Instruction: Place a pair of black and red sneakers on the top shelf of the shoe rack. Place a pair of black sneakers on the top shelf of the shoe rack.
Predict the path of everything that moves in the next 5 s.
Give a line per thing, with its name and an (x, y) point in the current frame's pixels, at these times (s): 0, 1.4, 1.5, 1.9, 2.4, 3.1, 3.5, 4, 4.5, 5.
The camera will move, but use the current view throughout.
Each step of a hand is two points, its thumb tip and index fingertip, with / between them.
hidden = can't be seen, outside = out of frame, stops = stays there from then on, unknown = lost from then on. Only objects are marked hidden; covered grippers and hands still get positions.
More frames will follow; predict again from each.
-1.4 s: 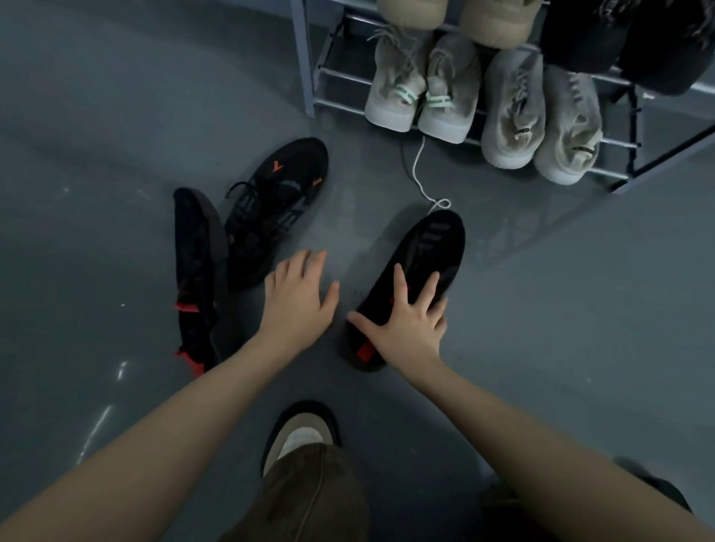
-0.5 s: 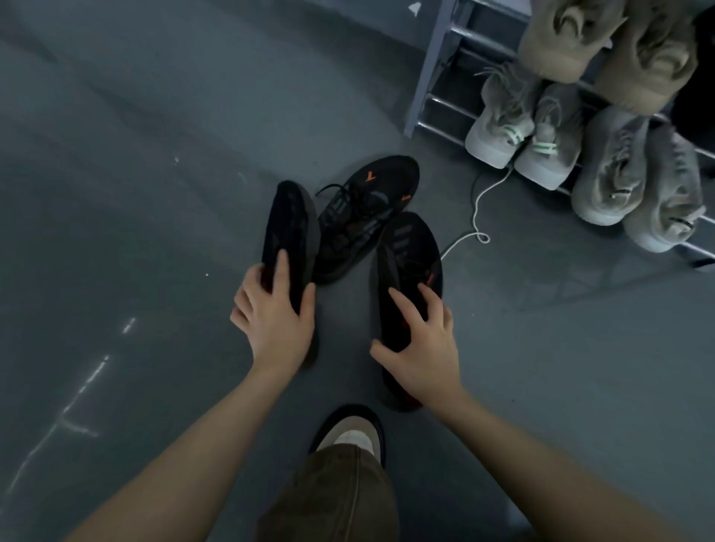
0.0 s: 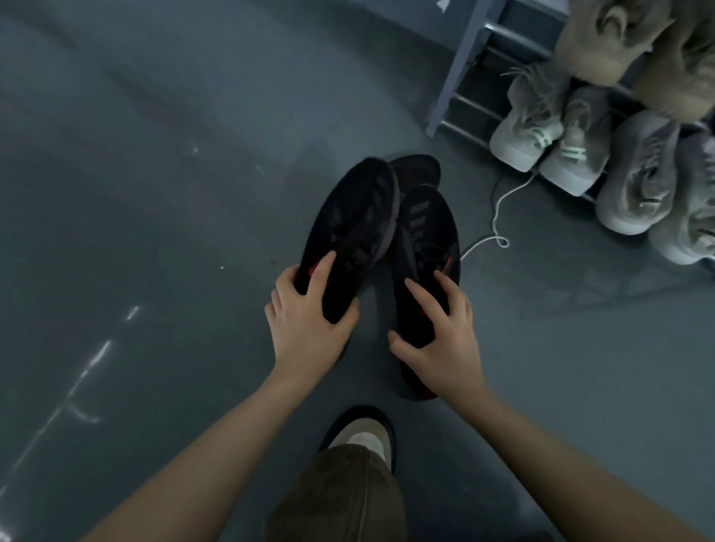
black and red sneaker: (344, 244) (532, 320) (542, 326) (702, 313) hidden hidden hidden hidden hidden hidden
black and red sneaker: (426, 282) (607, 364) (614, 370) outside hidden hidden hidden hidden hidden hidden
left hand: (358, 298)/(329, 249) (512, 396)/(519, 323) (526, 396)/(530, 324) (650, 404)/(673, 306) unknown
right hand: (390, 331)/(407, 280) (534, 408)/(589, 368) (546, 411)/(598, 371) (683, 426)/outside unknown

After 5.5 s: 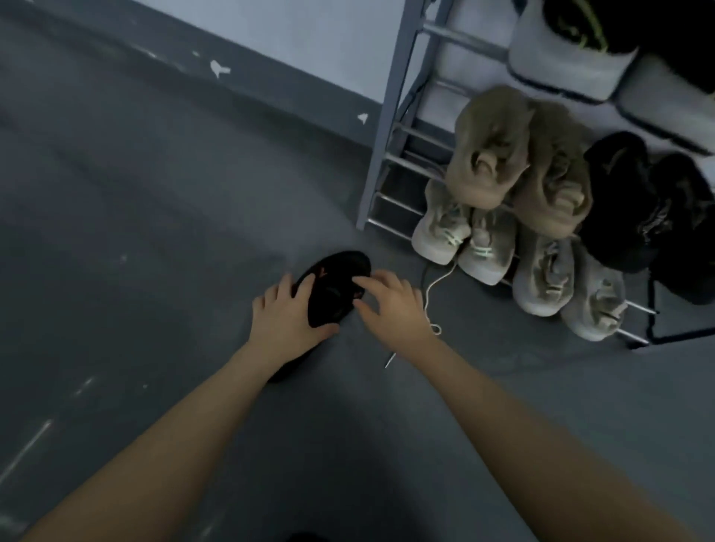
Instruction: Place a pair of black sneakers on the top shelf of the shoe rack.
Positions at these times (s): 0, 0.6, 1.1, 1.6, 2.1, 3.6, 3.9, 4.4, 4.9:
black sneaker with orange logo: (316, 307) (351, 316) (504, 407) outside outside (499, 433) (503, 439) (501, 442) (679, 514)
black sneaker with orange logo: outside outside outside outside outside (573, 504) (573, 497) (570, 480) outside
left hand: (340, 323)/(310, 269) (361, 345)/(339, 297) (498, 428)/(480, 357) outside/(630, 521) outside (470, 505)/(484, 430) (487, 508)/(488, 436) (485, 525)/(494, 449) outside/(646, 491)
right hand: (356, 296)/(355, 270) (374, 318)/(369, 314) (513, 395)/(498, 380) outside outside outside/(562, 489) (520, 540)/(564, 494) (498, 530)/(551, 487) outside

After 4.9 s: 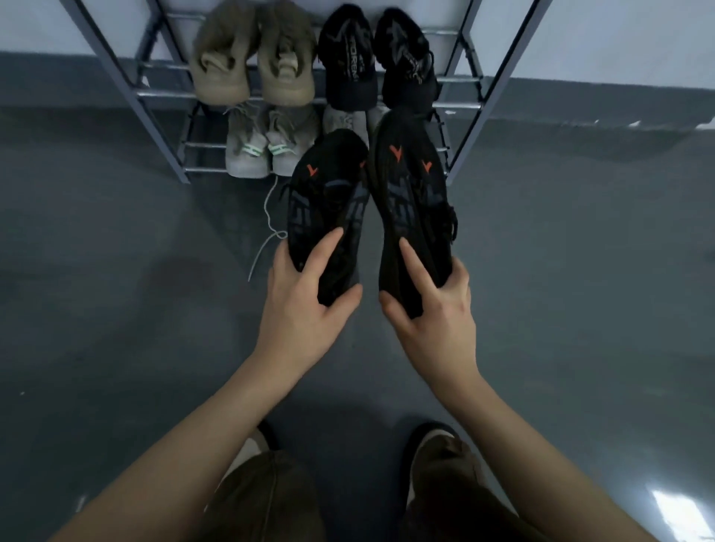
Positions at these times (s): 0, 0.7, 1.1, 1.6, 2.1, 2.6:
black sneaker with orange logo: (327, 215) hidden outside outside outside outside
black sneaker with orange logo: (411, 210) hidden outside outside outside outside

